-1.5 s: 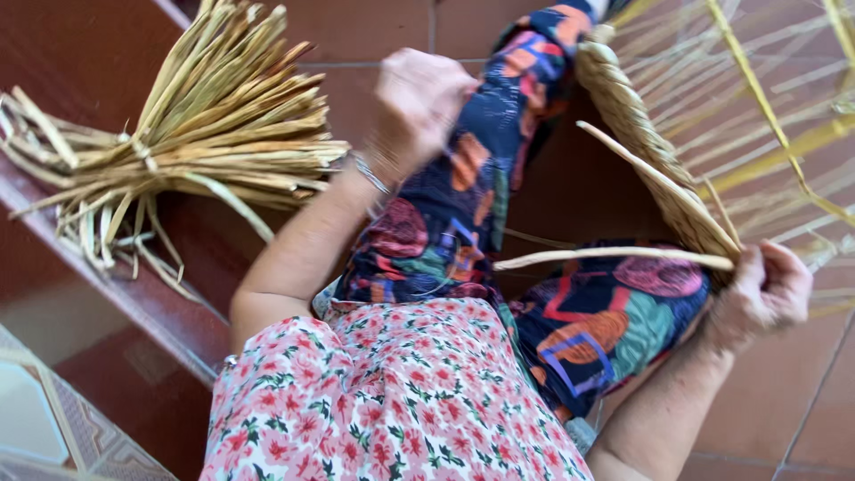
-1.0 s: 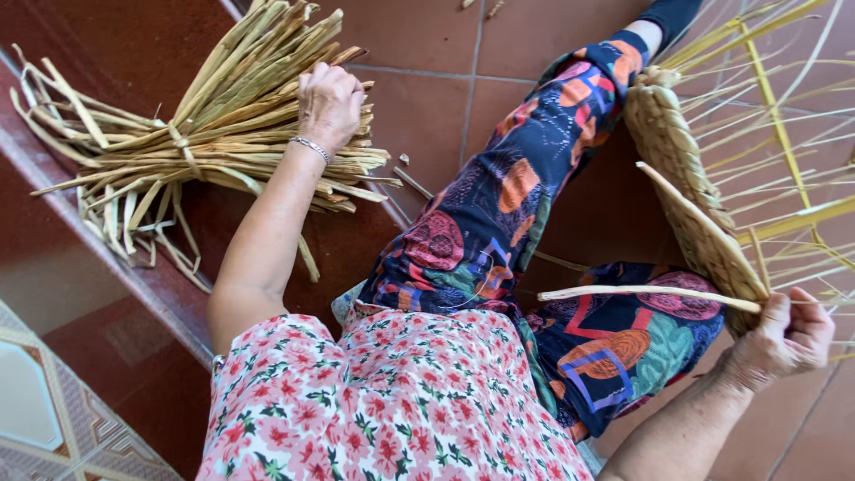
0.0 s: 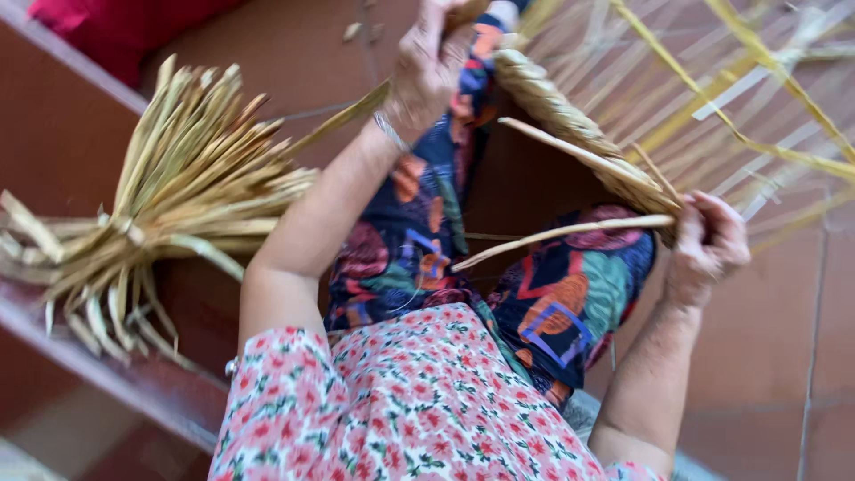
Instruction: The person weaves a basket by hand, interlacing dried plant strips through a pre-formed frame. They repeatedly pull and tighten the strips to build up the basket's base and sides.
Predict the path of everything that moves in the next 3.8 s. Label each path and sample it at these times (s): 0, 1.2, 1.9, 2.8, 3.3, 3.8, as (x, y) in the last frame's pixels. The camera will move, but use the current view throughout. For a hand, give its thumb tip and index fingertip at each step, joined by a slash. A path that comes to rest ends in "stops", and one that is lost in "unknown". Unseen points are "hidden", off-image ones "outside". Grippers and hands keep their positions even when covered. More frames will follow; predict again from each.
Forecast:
partly woven basket on a yellow frame: (628, 107) (699, 121) (669, 117) (673, 131) stops
dried plant strip: (341, 120) (586, 109) (560, 100) (528, 105) (553, 92) (633, 41)
left hand: (463, 38)/(460, 22) (653, 227)/(716, 211) (698, 176)/(684, 166) (621, 176)/(632, 174) (625, 198)/(631, 187) (688, 212)/(726, 201)
right hand: (691, 205)/(700, 200) (705, 203)/(747, 189) (703, 205)/(707, 196) (695, 187)/(697, 195) (691, 193)/(701, 181) (699, 196)/(697, 187)

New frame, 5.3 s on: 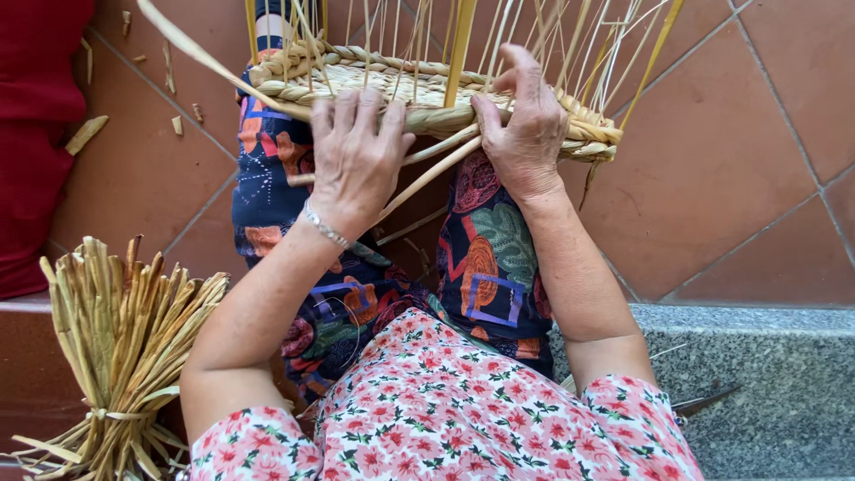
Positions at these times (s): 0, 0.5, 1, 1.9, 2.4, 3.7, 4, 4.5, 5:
partly woven basket on a yellow frame: (434, 80) (432, 80) (449, 72) (448, 75) (447, 72) (503, 93) (503, 94) (509, 88) (500, 91)
dried plant strip: (261, 96) (278, 120) (286, 149) (286, 140) (358, 154) (343, 157) (331, 148) (346, 153) (419, 55)
left hand: (419, 146)/(405, 110) (410, 122)/(403, 116) (439, 82)/(456, 68) (384, 74)/(392, 122) (345, 99)/(337, 103) (457, 176)/(453, 171) (433, 153)/(420, 153) (437, 179)/(436, 161) (464, 138)/(460, 129)
right hand: (480, 95)/(501, 60) (466, 133)/(464, 105) (486, 89)/(490, 74) (457, 80)/(472, 84) (602, 124)/(629, 113) (528, 122)/(550, 120) (522, 128)/(536, 114) (503, 140)/(485, 112) (492, 131)/(487, 120)

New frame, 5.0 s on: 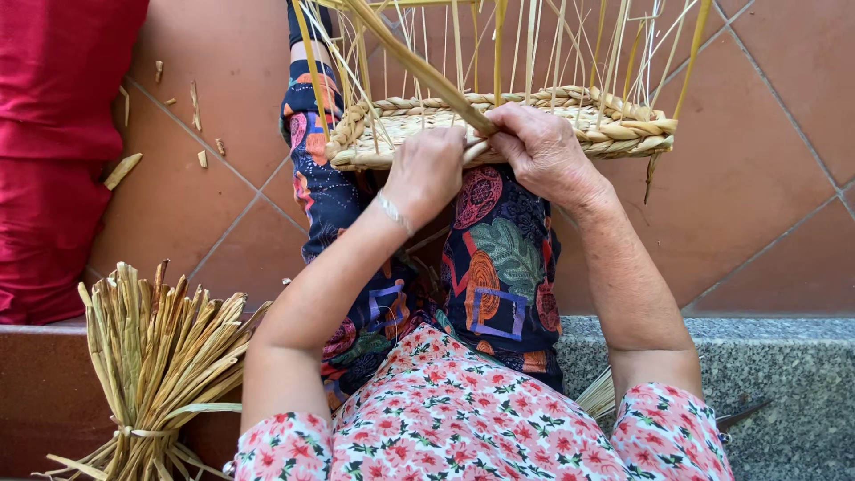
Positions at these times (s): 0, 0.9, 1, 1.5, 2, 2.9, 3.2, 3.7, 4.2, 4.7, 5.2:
partly woven basket on a yellow frame: (497, 96) (501, 99) (500, 100) (500, 99) (503, 103) (567, 111) (567, 111) (513, 98) (494, 95) stops
dried plant strip: (414, 67) (334, 117) (331, 111) (387, 135) (363, 165) (424, 153) (424, 153) (345, 167) (341, 167) stops
left hand: (466, 143)/(462, 134) (431, 182)/(432, 144) (412, 160)/(418, 122) (452, 209)/(456, 181) (354, 172)/(340, 167) (250, 255)/(250, 248) (343, 200)/(339, 161) (450, 138)/(443, 131) (465, 146)/(460, 141) (453, 199)/(433, 165) (436, 166)/(438, 150)
right hand: (492, 135)/(487, 125) (479, 144)/(476, 140) (476, 145)/(478, 139) (482, 128)/(484, 126) (487, 126)/(491, 116) (534, 466)/(498, 460) (572, 433)/(544, 445) (490, 133)/(497, 114) (480, 158)/(484, 152) (474, 126)/(478, 110) (465, 146)/(464, 131)

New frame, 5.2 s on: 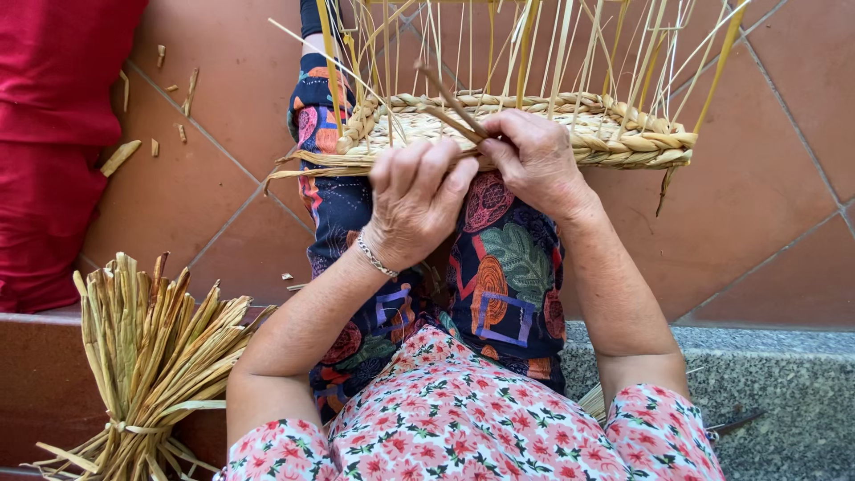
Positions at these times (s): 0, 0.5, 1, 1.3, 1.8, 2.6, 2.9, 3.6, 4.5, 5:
dried plant strip: (350, 163) (350, 178) (342, 180) (352, 181) (360, 185) (390, 195) (400, 262) (380, 219) (350, 232) (348, 235)
dried plant strip: hidden hidden hidden hidden hidden hidden hidden hidden (292, 150) (272, 179)
left hand: (455, 163)/(458, 147) (458, 144)/(455, 143) (433, 161)/(435, 121) (455, 160)/(449, 131) (425, 193)/(427, 175) (400, 204)/(389, 188) (342, 314)/(346, 315) (245, 314)/(239, 311) (456, 147)/(448, 140) (456, 185)/(443, 154)
right hand: (482, 144)/(481, 128) (488, 142)/(484, 124) (475, 155)/(474, 151) (471, 136)/(481, 135) (469, 134)/(482, 136) (477, 130)/(507, 82) (477, 123)/(497, 82) (480, 132)/(480, 107) (479, 150)/(484, 145) (473, 122)/(485, 102)

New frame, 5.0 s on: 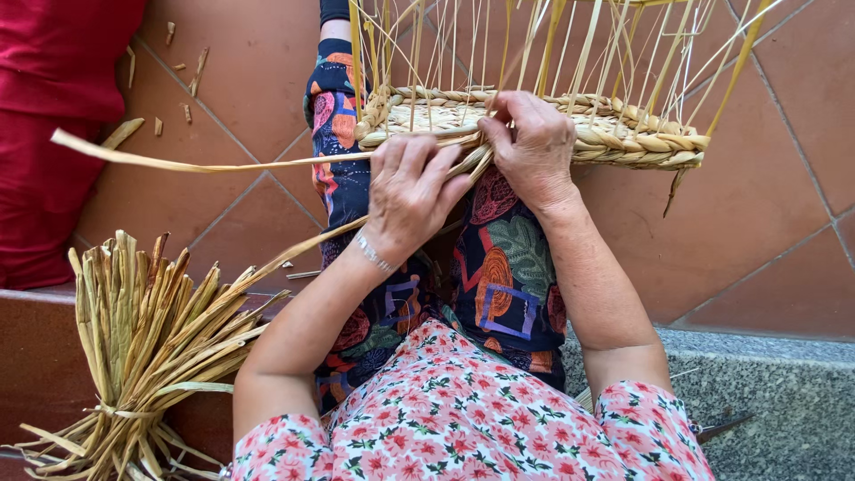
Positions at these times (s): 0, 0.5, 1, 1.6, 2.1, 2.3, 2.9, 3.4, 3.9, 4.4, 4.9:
dried plant strip: (350, 227) (258, 176) (391, 138) (331, 230) (384, 245) (337, 246) hidden hidden hidden hidden hidden
dried plant strip: (274, 164) (241, 135) (261, 158) (311, 133) (298, 179) (301, 153) (228, 186) (333, 77) (248, 178) (280, 177) (241, 184)
left hand: (463, 182)/(452, 150) (385, 144)/(392, 123) (469, 105)/(461, 97) (455, 221)/(457, 169) (387, 172)/(390, 145) (439, 206)/(419, 165) (411, 159)/(409, 141) (426, 113)/(423, 106) (425, 176)/(410, 125) (409, 165)/(393, 137) (365, 140)/(348, 135)
right hand: (483, 119)/(497, 99) (477, 151)/(469, 125) (476, 133)/(474, 120) (464, 141)/(461, 137) (454, 121)/(470, 115) (459, 120)/(460, 97) (449, 156)/(443, 128) (454, 135)/(445, 121) (444, 145)/(442, 137) (444, 114)/(456, 92) (436, 149)/(428, 124)

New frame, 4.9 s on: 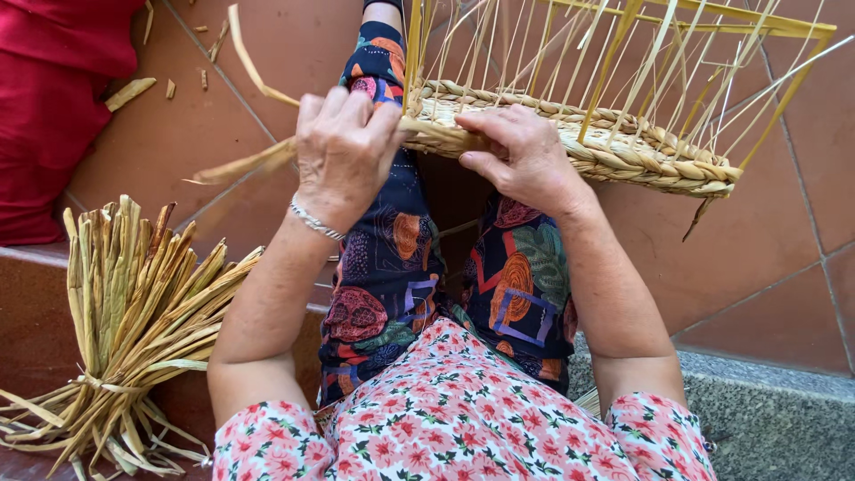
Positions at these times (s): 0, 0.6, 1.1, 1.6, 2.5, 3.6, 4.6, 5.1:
partly woven basket on a yellow frame: (577, 104) (588, 104) (578, 106) (594, 105) (584, 104) (584, 104) (570, 107) (558, 104)
dried plant strip: (274, 154) (405, 37) (267, 233) (387, 167) (396, 153) (271, 133) (367, 213) (356, 214)
dried plant strip: hidden hidden hidden hidden hidden hidden (273, 269) (266, 200)
left hand: (406, 127)/(392, 119) (448, 73)/(450, 77) (429, 153)/(422, 106) (373, 129)/(345, 119) (423, 168)/(415, 159) (410, 157)/(419, 136) (277, 259)/(262, 256) (262, 190)/(257, 182)
right hand: (471, 147)/(467, 122) (475, 127)/(471, 113) (455, 141)/(454, 134) (470, 113)/(472, 124) (462, 139)/(453, 120) (445, 132)/(445, 129) (442, 118)/(445, 113) (438, 124)/(438, 110)

